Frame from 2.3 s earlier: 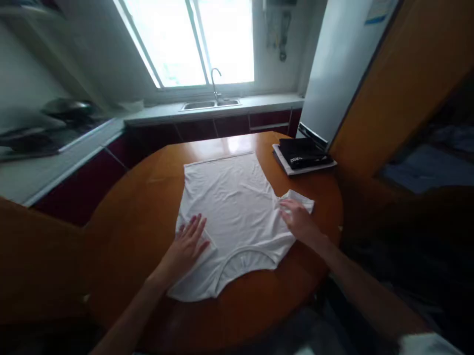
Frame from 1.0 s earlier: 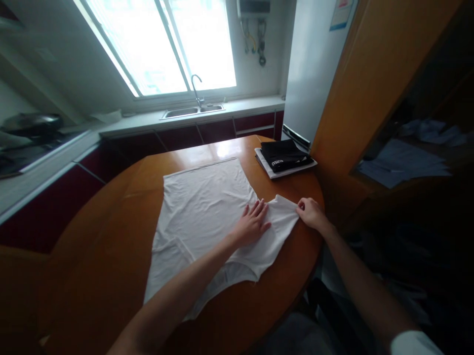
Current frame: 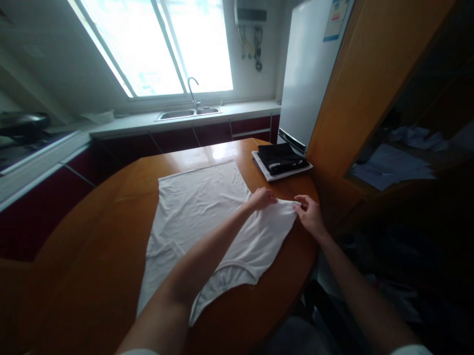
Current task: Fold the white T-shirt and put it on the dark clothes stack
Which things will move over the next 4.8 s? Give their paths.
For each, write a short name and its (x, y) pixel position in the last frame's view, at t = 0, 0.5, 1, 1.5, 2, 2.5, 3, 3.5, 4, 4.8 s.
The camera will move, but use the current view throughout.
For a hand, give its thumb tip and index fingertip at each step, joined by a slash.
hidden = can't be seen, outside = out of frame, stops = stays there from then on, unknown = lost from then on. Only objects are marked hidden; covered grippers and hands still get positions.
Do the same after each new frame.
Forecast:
left hand: (275, 201)/(275, 201) (273, 195)/(275, 193) (238, 209)/(245, 207) (247, 208)/(247, 209) (243, 240)/(250, 243) (240, 242)/(244, 245) (255, 223)/(260, 207) (180, 236)/(185, 221) (168, 284)/(177, 265) (142, 335)/(157, 328)
right hand: (294, 204)/(295, 199) (287, 210)/(288, 202) (271, 229)/(264, 230) (280, 239)/(279, 235) (281, 252)/(276, 250) (283, 253)/(277, 252) (269, 267)/(267, 240) (248, 228)/(241, 213) (256, 245)/(248, 236) (275, 257)/(268, 259)

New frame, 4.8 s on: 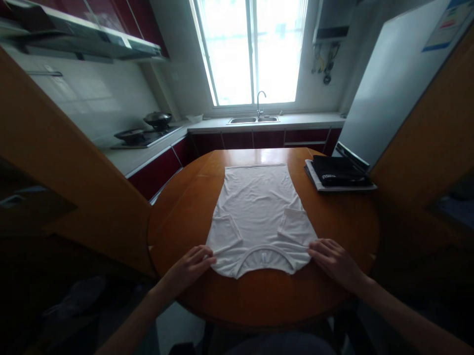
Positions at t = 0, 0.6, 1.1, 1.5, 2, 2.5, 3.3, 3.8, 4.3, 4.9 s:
white T-shirt: (260, 214) (262, 228) (260, 211) (259, 207) (258, 205) (259, 205) (258, 208) (258, 208) (258, 208) (260, 230)
left hand: (209, 262)/(217, 264) (207, 282)/(207, 289) (225, 211)/(223, 215) (218, 205)/(218, 202) (211, 211)/(208, 210) (208, 235)/(205, 237) (241, 214)/(239, 203) (214, 244)/(221, 234) (208, 240)/(215, 240) (187, 253)/(190, 259)
right hand: (315, 257)/(308, 256) (329, 268)/(327, 276) (290, 203)/(297, 207) (296, 197)/(296, 197) (307, 198)/(308, 200) (315, 222)/(317, 226) (278, 209)/(280, 197) (303, 227)/(296, 217) (312, 229)/(307, 231) (337, 235)/(338, 242)

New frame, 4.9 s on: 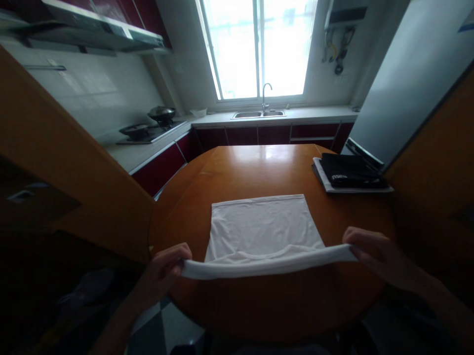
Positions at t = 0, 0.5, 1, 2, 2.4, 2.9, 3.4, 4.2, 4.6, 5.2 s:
white T-shirt: (263, 238) (261, 227) (262, 222) (261, 225) (261, 225) (261, 225) (261, 225) (262, 223) (260, 225) (260, 221)
left hand: (184, 261)/(187, 268) (213, 205)/(214, 207) (219, 201)/(219, 202) (205, 242)/(202, 244) (240, 221)/(240, 208) (295, 206)/(302, 198) (298, 201)/(301, 194) (304, 191)/(305, 194) (305, 186)/(308, 186) (295, 184)/(299, 183)
right hand: (349, 248)/(350, 255) (302, 194)/(301, 197) (298, 193)/(298, 195) (326, 228)/(326, 232) (302, 220)/(305, 205) (298, 218)/(301, 205) (308, 209)/(309, 205) (311, 200)/(309, 205) (315, 201)/(314, 208) (306, 204)/(302, 199)

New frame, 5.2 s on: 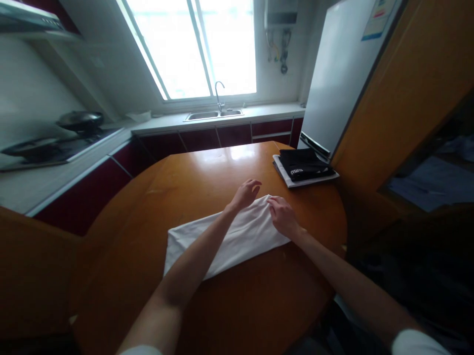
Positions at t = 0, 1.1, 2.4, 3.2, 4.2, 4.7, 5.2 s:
white T-shirt: (228, 237) (233, 237) (227, 238) (203, 249) (200, 249) (195, 255) (195, 255)
left hand: (259, 187)/(263, 185) (233, 233)/(231, 219) (233, 236)/(236, 225) (213, 226)/(214, 214) (174, 254)/(175, 234) (226, 233)/(234, 222) (224, 229)/(231, 219)
right hand: (271, 207)/(267, 202) (240, 227)/(239, 212) (273, 219)/(276, 222) (215, 241)/(209, 238) (231, 265)/(215, 263) (221, 296)/(212, 267) (223, 282)/(218, 258)

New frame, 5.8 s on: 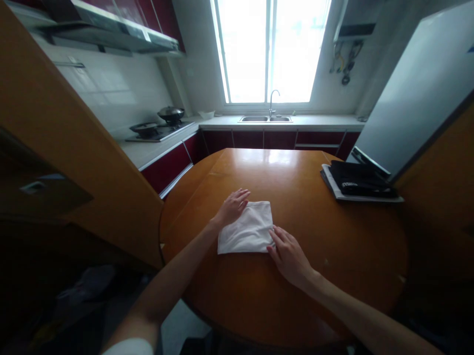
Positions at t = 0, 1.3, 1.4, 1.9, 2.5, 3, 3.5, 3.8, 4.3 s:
white T-shirt: (247, 228) (330, 187) (352, 190) (408, 171) (365, 168) (360, 171) stops
left hand: (249, 201)/(253, 193) (302, 173)/(294, 164) (321, 174)/(314, 166) (375, 162)/(367, 156) (347, 155)/(342, 154) (353, 163)/(354, 156) (362, 185)/(359, 176) (337, 171)/(334, 161) (276, 205)/(274, 195)
right hand: (269, 245)/(267, 229) (359, 180)/(356, 179) (381, 181)/(379, 181) (438, 170)/(443, 171) (370, 153)/(375, 154) (357, 159)/(360, 154) (365, 173)/(367, 169) (374, 159)/(371, 153) (284, 206)/(283, 195)

